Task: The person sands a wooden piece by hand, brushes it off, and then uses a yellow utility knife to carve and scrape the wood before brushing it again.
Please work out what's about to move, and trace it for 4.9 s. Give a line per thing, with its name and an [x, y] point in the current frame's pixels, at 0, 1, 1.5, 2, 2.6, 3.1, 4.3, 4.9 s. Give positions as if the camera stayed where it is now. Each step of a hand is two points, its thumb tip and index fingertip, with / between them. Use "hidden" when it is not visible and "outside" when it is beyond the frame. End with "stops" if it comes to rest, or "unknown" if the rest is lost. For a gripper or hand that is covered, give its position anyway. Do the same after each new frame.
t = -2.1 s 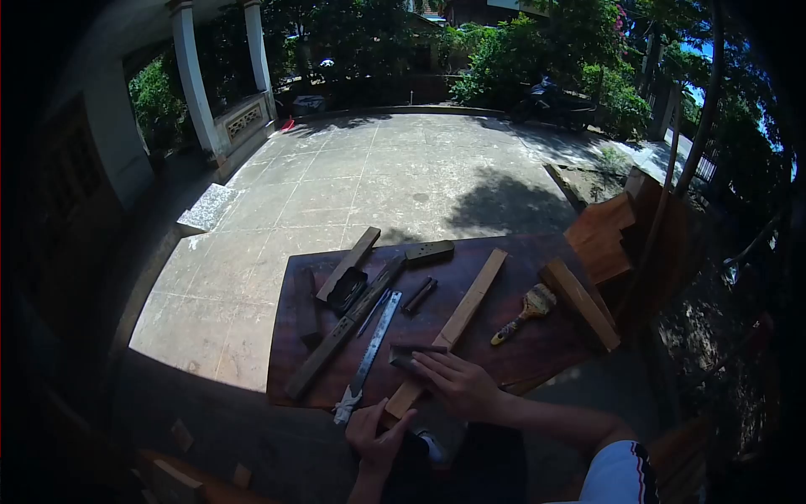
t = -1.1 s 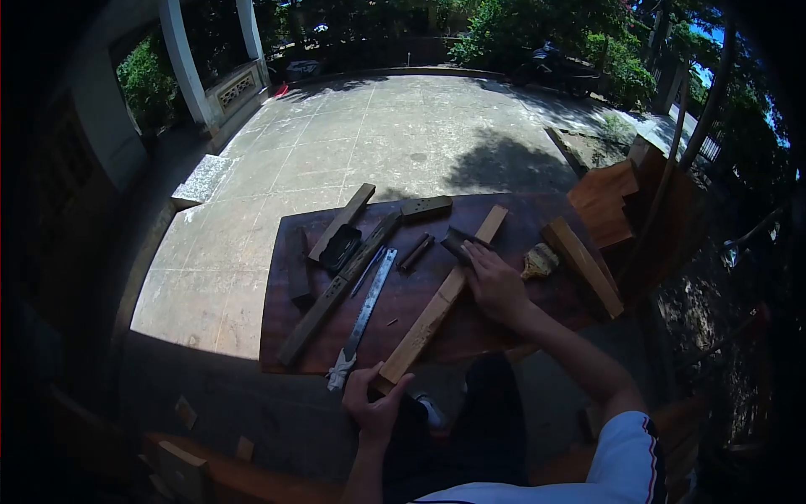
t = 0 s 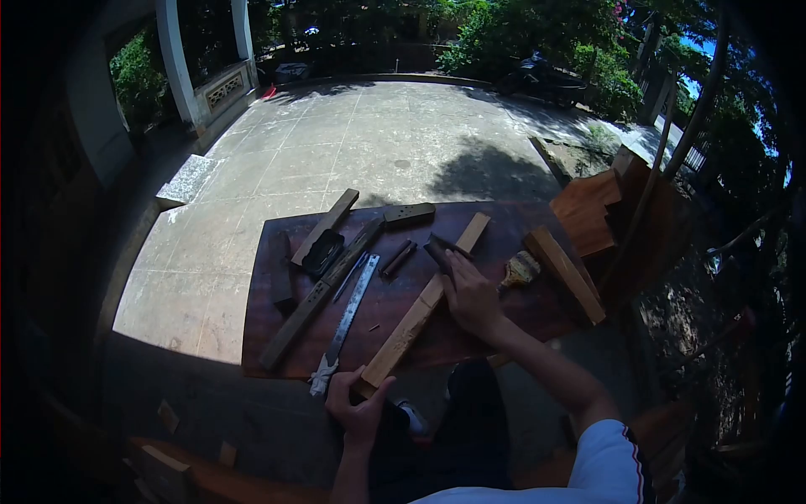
folded brown sandpaper sheet: [443, 252] [430, 278] [392, 319] [383, 340] [395, 320] [455, 233] [409, 304] [392, 339]
left hand: [393, 381]/[362, 373] [392, 380]/[362, 371] [393, 380]/[363, 372] [393, 382]/[364, 372] [394, 379]/[366, 370] [394, 380]/[366, 371] [390, 380]/[364, 372] [370, 372]/[370, 382]
right hand: [442, 283]/[443, 260] [436, 307]/[437, 283] [396, 363]/[372, 332] [397, 353]/[381, 321] [405, 330]/[396, 300] [440, 256]/[437, 236] [417, 320]/[408, 288] [403, 362]/[391, 324]

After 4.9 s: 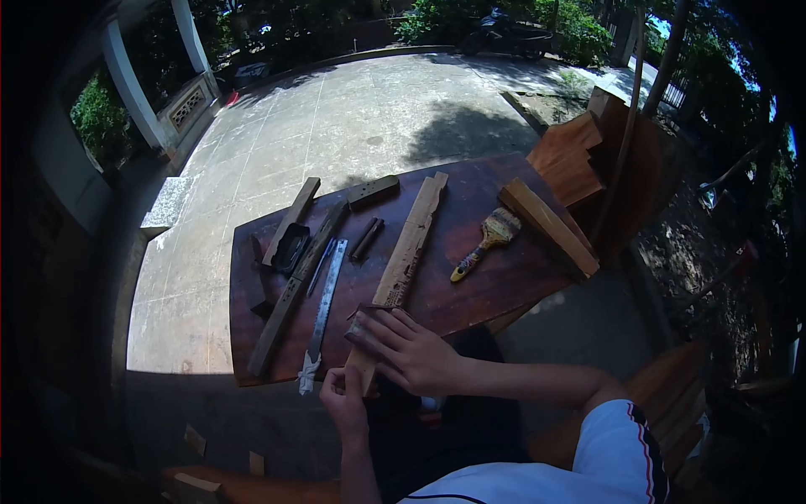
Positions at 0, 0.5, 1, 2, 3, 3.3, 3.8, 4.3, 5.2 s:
long light wooden plank with notched ends: [399, 273] [400, 272] [399, 270] [397, 277] [399, 277] [397, 284] [395, 287] [384, 300] [385, 302]
folded brown sandpaper sheet: [366, 326] [371, 318] [384, 293] [422, 194] [424, 207] [393, 262] [360, 347] [388, 279] [393, 252]
left hand: [353, 363]/[357, 372] [375, 380]/[340, 361] [375, 375]/[339, 350] stops
right hand: [382, 348]/[362, 311] [379, 363]/[356, 328] [388, 341]/[367, 303] [412, 215]/[415, 188] [418, 234]/[418, 205] [401, 303]/[388, 268] [386, 362]/[365, 329] [397, 325]/[383, 291] [397, 281]/[385, 252]

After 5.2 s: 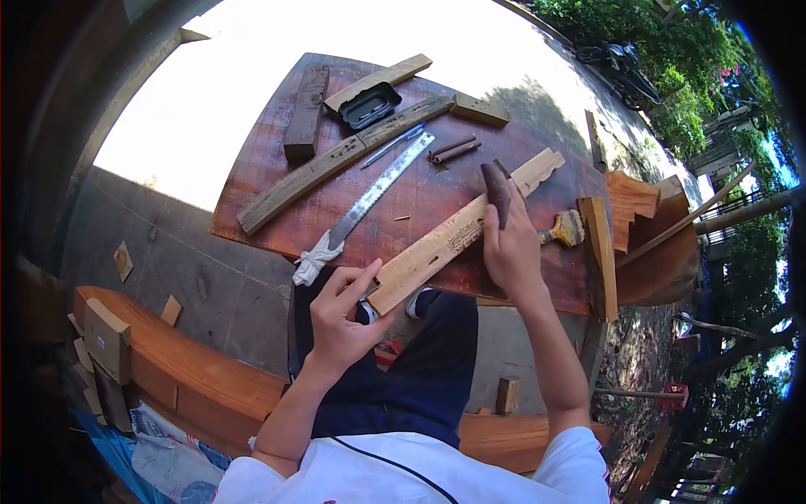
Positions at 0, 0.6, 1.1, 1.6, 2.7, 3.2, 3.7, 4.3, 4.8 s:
long light wooden plank with notched ends: [461, 231] [467, 226] [471, 222] [469, 226] [486, 217] [480, 221] stops
folded brown sandpaper sheet: [497, 186] [536, 157] [542, 156] [489, 199] [446, 231] [543, 165] [507, 176] [512, 165] [405, 260]
left hand: [392, 305]/[380, 258] [394, 304]/[381, 257] [395, 302]/[383, 256] [397, 305]/[385, 256] [406, 302]/[394, 271] [401, 303]/[389, 273] [399, 300]/[387, 270] stops
right hand: [483, 216]/[487, 180] [520, 171]/[527, 150] [534, 167]/[547, 161] [473, 234]/[486, 199] [464, 253]/[469, 212] [527, 193]/[530, 164] [521, 193]/[523, 165] [513, 188]/[519, 165] [432, 285]/[439, 242]

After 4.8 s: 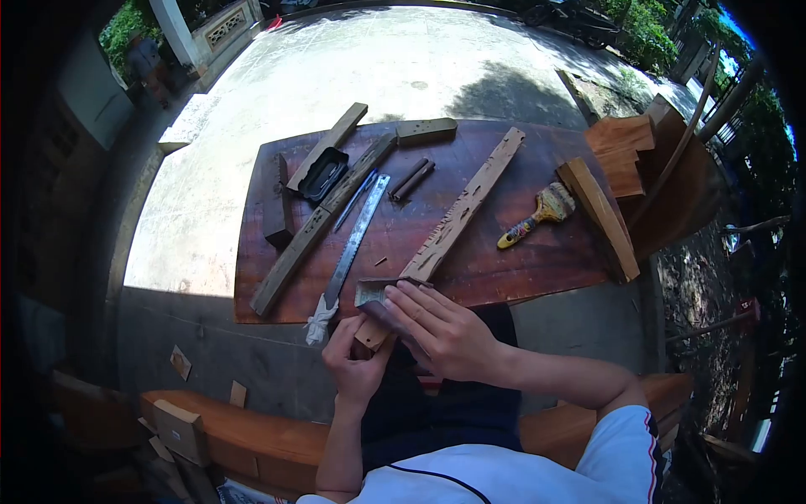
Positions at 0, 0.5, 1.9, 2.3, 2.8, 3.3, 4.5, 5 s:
long light wooden plank with notched ends: [443, 237] [449, 233] [440, 240] [437, 241] [442, 241] [455, 232] [474, 224] [481, 230]
folded brown sandpaper sheet: [382, 300] [427, 223] [455, 169] [442, 206] [467, 184] [406, 278] [421, 291] [468, 293]
left hand: [392, 332]/[372, 309] [382, 337]/[373, 326] [381, 333]/[383, 347] [378, 334]/[384, 337] [384, 332]/[384, 346] [386, 327]/[388, 339] [395, 324]/[397, 333] [409, 331]/[391, 312]
right hand: [416, 313]/[405, 275] [427, 278]/[422, 237] [470, 182]/[475, 160] [459, 219]/[460, 189] [461, 228]/[467, 193] [435, 286]/[434, 251] [438, 319]/[431, 291] [482, 311]/[477, 297]

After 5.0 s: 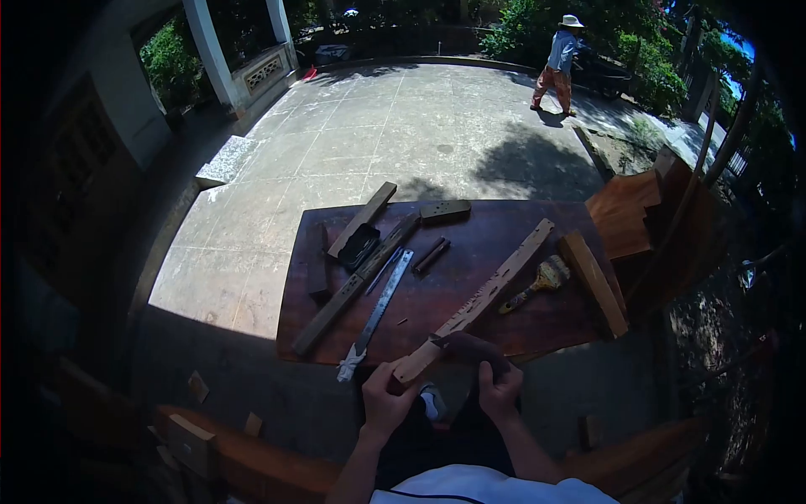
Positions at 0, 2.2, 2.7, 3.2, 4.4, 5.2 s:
folded brown sandpaper sheet: [470, 349] hidden [472, 285] [470, 285] [444, 295] [444, 295]

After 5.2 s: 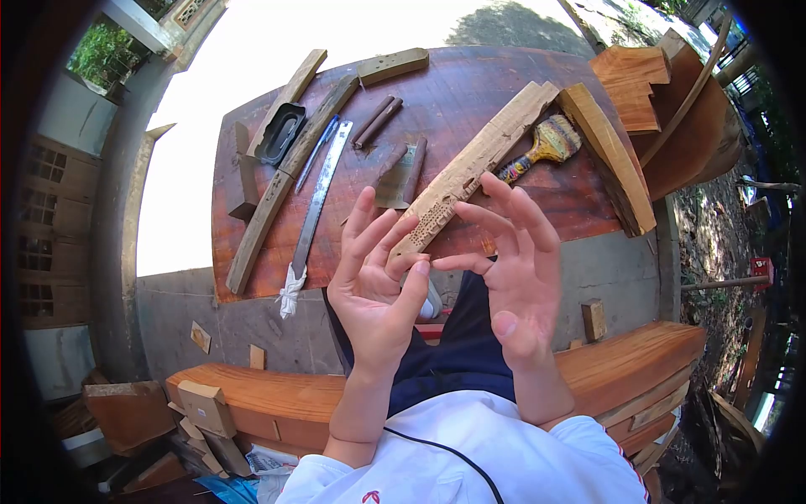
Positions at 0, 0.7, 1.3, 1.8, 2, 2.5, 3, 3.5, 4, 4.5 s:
paintbrush with yellow handle: [542, 149] [542, 149] [542, 149] [542, 149] [542, 149] [542, 149] [542, 149] [536, 159] [568, 108] [508, 140]
left hand: [423, 265]/[389, 209] [427, 267]/[408, 223] [422, 260]/[400, 221] [382, 277]/[385, 204] [374, 275]/[381, 205] [369, 283]/[397, 208] [352, 278]/[340, 237] [390, 289]/[367, 259] stops
right hand: [495, 321]/[514, 181] [487, 374]/[513, 192] [469, 389]/[487, 225] [551, 302]/[513, 179] [547, 296]/[511, 179] [457, 248]/[496, 186] [521, 184]/[518, 172] [530, 186]/[512, 167] [549, 115]/[553, 113] [503, 136]/[495, 126]

